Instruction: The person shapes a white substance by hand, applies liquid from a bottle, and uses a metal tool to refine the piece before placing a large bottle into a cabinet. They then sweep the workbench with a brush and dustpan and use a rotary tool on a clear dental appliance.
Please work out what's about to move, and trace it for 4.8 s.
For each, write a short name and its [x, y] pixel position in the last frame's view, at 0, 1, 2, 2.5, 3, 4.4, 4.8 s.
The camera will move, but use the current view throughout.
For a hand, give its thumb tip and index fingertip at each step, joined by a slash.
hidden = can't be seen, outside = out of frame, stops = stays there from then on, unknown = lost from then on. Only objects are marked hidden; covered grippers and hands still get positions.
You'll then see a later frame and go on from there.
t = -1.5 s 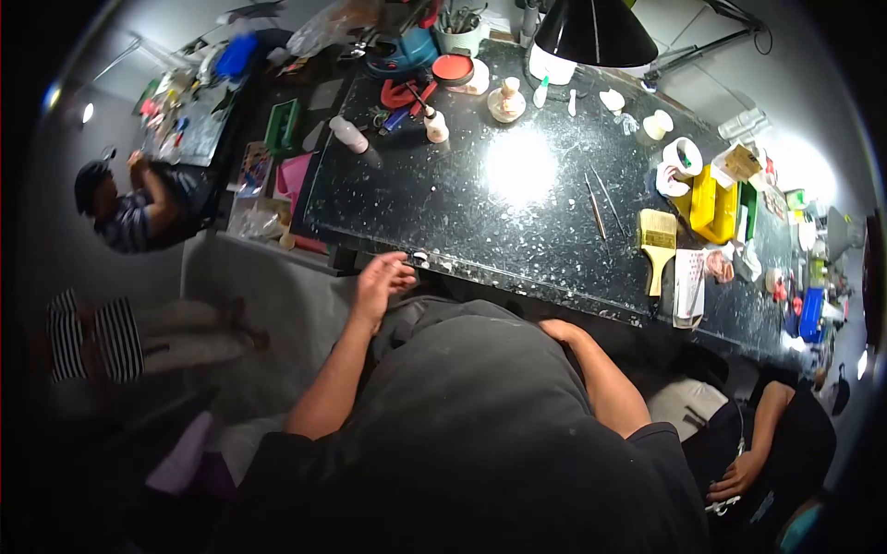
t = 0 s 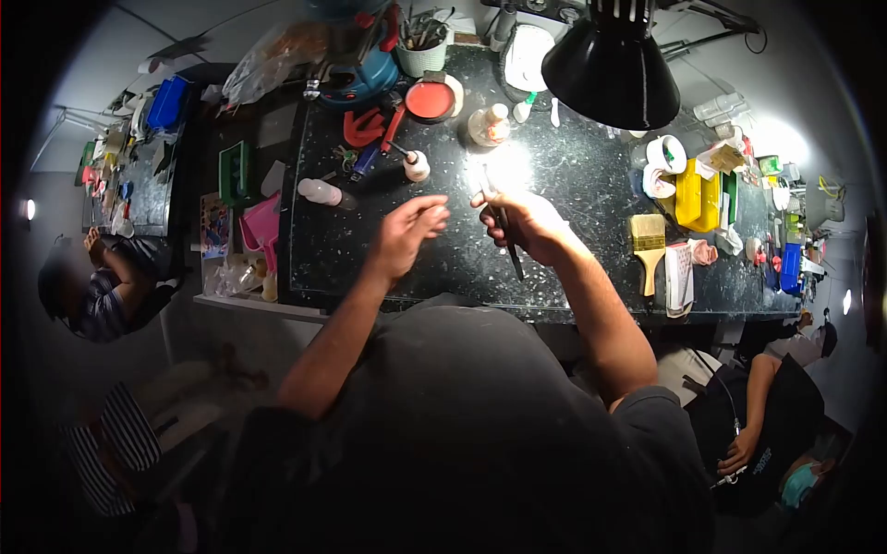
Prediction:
thin metal hand tools: [504, 229] outside [436, 32] hidden hidden hidden hidden
small squeeze bottle with dark nozzle: [416, 166] [416, 166] [416, 166] [416, 166] [416, 166] [500, 99] [496, 94]
left hand: [438, 210]/[446, 202] [292, 235]/[303, 228] [284, 204]/[290, 197] [262, 222]/[256, 208] [413, 218]/[404, 182] [505, 110]/[495, 86] [499, 131]/[476, 94]
right hand: [491, 192]/[476, 205] outside [428, 23]/[431, 27] [443, 154]/[463, 124] [495, 231]/[491, 222] [594, 147]/[625, 135] [573, 135]/[606, 122]

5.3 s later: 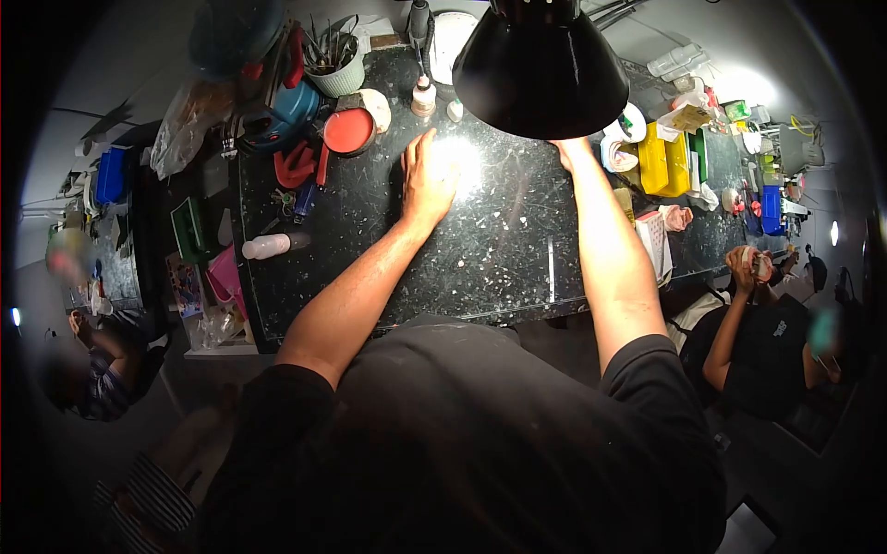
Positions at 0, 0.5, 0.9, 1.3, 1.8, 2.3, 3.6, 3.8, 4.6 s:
pale pink plastic bottle: [266, 247] [266, 247] [266, 247] [266, 247] [263, 253] [203, 345] hidden hidden hidden
gray cabinet drawer: [227, 350] [227, 350] [227, 350] [227, 350] [227, 350] [227, 350] [227, 334] [215, 326] [204, 337]
blue lighter and keys: [304, 201] [304, 201] [304, 201] [304, 201] [304, 201] [304, 201] [304, 201] [309, 209] [289, 233]
left hand: [451, 166]/[431, 131] [346, 260]/[347, 249] [260, 289]/[259, 279] [268, 253]/[228, 246] [264, 250]/[256, 234] [193, 340]/[191, 336] [251, 348]/[259, 340] [209, 341]/[208, 337] [296, 237]/[296, 230]
right hand: [555, 99]/[551, 102] [496, 126]/[504, 129] [501, 134]/[503, 138] [400, 186]/[398, 200] [443, 225]/[439, 238] [405, 256]/[393, 260] [309, 204]/[304, 190] [315, 215]/[305, 199] [381, 235]/[380, 223]

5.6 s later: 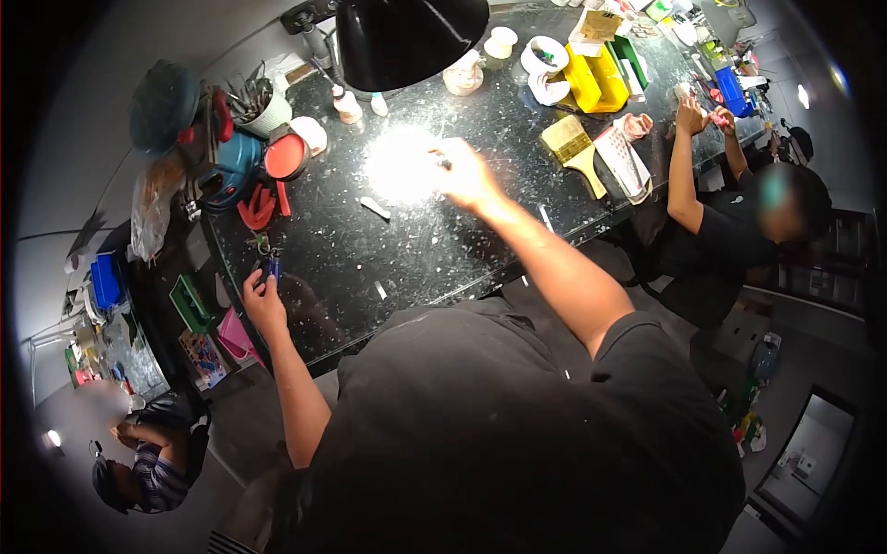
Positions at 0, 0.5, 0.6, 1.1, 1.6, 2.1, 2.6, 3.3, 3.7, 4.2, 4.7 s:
round glass spirit lamp: [463, 76] [463, 76] [463, 76] [463, 75] [427, 57] stops
small curved white strip: [374, 208] [374, 208] [374, 208] [374, 208] [374, 208] [374, 208] [318, 245] [272, 310] stops
wide wooden paintbrush: [574, 150] [574, 152] [573, 152] [577, 130] [542, 72] [484, 87] [376, 149] [330, 245] [336, 249] [404, 233] [439, 156]
left hand: [268, 276]/[259, 270] [312, 244]/[298, 229] [364, 220]/[354, 199] [483, 86]/[444, 60] [447, 62]/[415, 52] [366, 233]/[334, 213] [334, 263]/[330, 253] [276, 333]/[274, 326] [276, 349]/[265, 341] [272, 388]/[262, 383] [318, 410]/[315, 409]
right hand: [422, 170]/[419, 152] [583, 181]/[590, 149] [584, 177]/[590, 146] [613, 152]/[605, 137] [542, 66]/[547, 73] [484, 90]/[484, 89] [394, 156]/[385, 151] [346, 234]/[338, 239] [346, 237]/[336, 245] [414, 225]/[404, 228] [466, 165]/[455, 164]

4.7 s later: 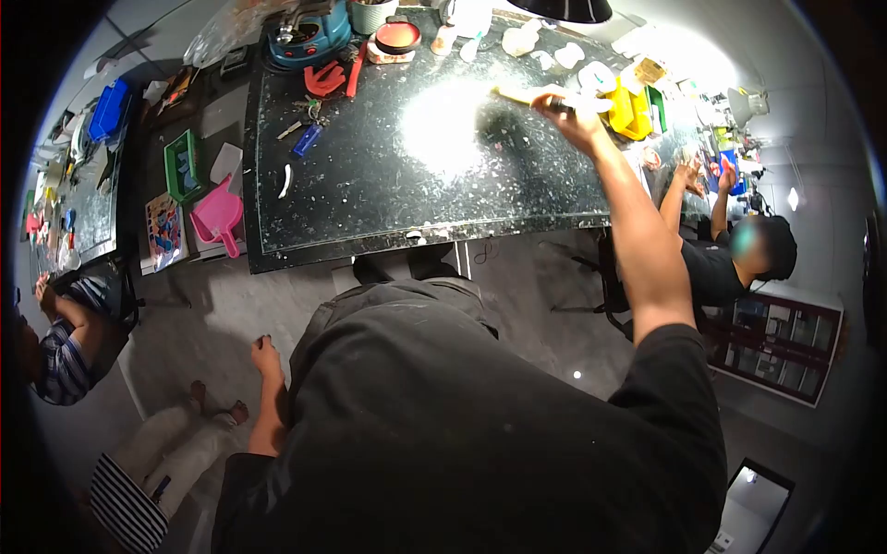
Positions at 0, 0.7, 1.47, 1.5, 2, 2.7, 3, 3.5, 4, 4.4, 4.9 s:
wide wooden paintbrush: [520, 96] [521, 135] [552, 201] [541, 196] [522, 147] [494, 129] [532, 103] [456, 154] [453, 242] [474, 181] [583, 171]
pink dustpan: [218, 212] [218, 212] [218, 212] [218, 212] [218, 212] [206, 241] [227, 288] [429, 296] [445, 287] [444, 277] [435, 279]
left hand: [266, 333]/[262, 333] [278, 321]/[280, 321] [271, 322]/[275, 320] [271, 323]/[275, 321] [215, 266]/[226, 275] [216, 263]/[217, 264] [237, 331]/[239, 336] [410, 336]/[395, 336] [438, 313]/[423, 312] [432, 313]/[418, 314] [424, 311]/[412, 314]
right hand: [539, 110]/[532, 104] [516, 129]/[526, 123] [545, 146]/[561, 152] [537, 146]/[554, 151] [534, 123]/[542, 123] [502, 140]/[506, 132] [526, 109]/[533, 101] [476, 156]/[469, 151] [471, 268]/[459, 256] [484, 211]/[472, 197] [573, 184]/[577, 179]

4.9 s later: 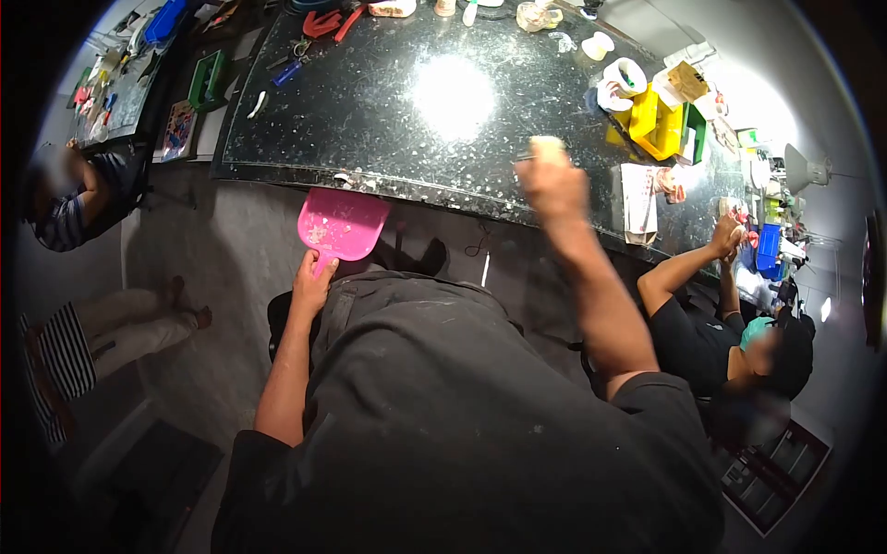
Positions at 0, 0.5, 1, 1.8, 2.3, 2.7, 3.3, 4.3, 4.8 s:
wide wooden paintbrush: [546, 151] [472, 76] [304, 94] [259, 94] [298, 50] [307, 50] [234, 130] [597, 427] [507, 500]
pink dustpan: [342, 224] [312, 226] [275, 222] [235, 210] [232, 210] [242, 214] [243, 216] [553, 347] [582, 485]
left hand: [336, 258]/[329, 259] [314, 267]/[310, 268] [280, 265]/[278, 265] [235, 251]/[238, 244] [232, 246]/[235, 241] [241, 253]/[243, 245] [242, 252]/[242, 248] [520, 340]/[527, 325] [580, 461]/[581, 457]
right hand: [528, 163]/[536, 159] [469, 71]/[469, 70] [306, 121]/[306, 116] [273, 107]/[272, 97] [314, 47]/[311, 43] [318, 63]/[317, 56] [247, 151]/[248, 142] [605, 430]/[598, 427] [526, 509]/[524, 504]

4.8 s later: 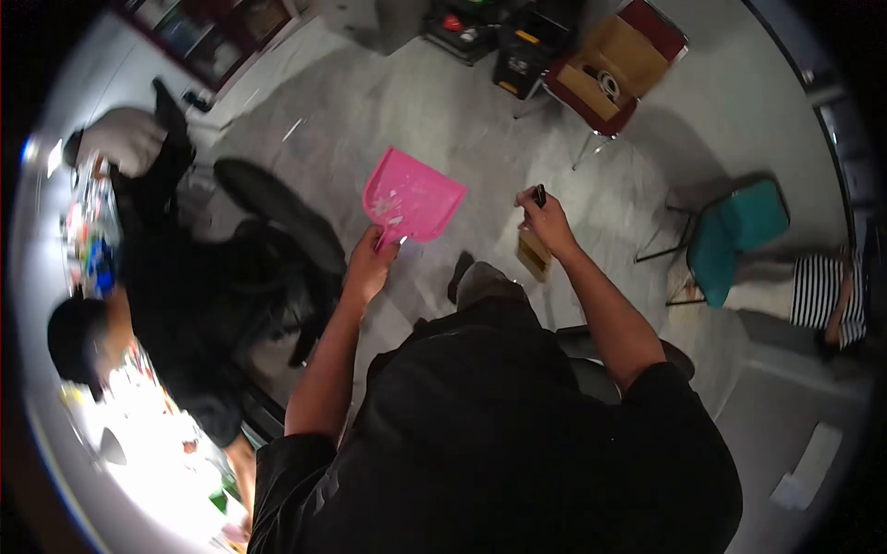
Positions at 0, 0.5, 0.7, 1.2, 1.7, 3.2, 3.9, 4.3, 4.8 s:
wide wooden paintbrush: [534, 247] [573, 171] [581, 148] [593, 73] outside [553, 495] outside hidden hidden
pink dustpan: [412, 195] [514, 67] [533, 38] [543, 15] outside [549, 492] outside hidden hidden
black office chair: [610, 371] [610, 371] [610, 371] [610, 371] [610, 371] [610, 371] [504, 413] [541, 402] [460, 440]
left hand: [397, 244]/[392, 237] [498, 86]/[493, 91] [522, 49]/[517, 54] [533, 24]/[529, 23] outside/[549, 18] [545, 476]/[545, 469] outside outside outside
right hand: [520, 194]/[517, 202] [557, 167]/[557, 177] [567, 135]/[565, 146] [582, 77]/[583, 90] [548, 16]/[546, 1] [412, 385]/[398, 379] [498, 452]/[491, 442] [503, 443]/[501, 437] [430, 453]/[431, 449]

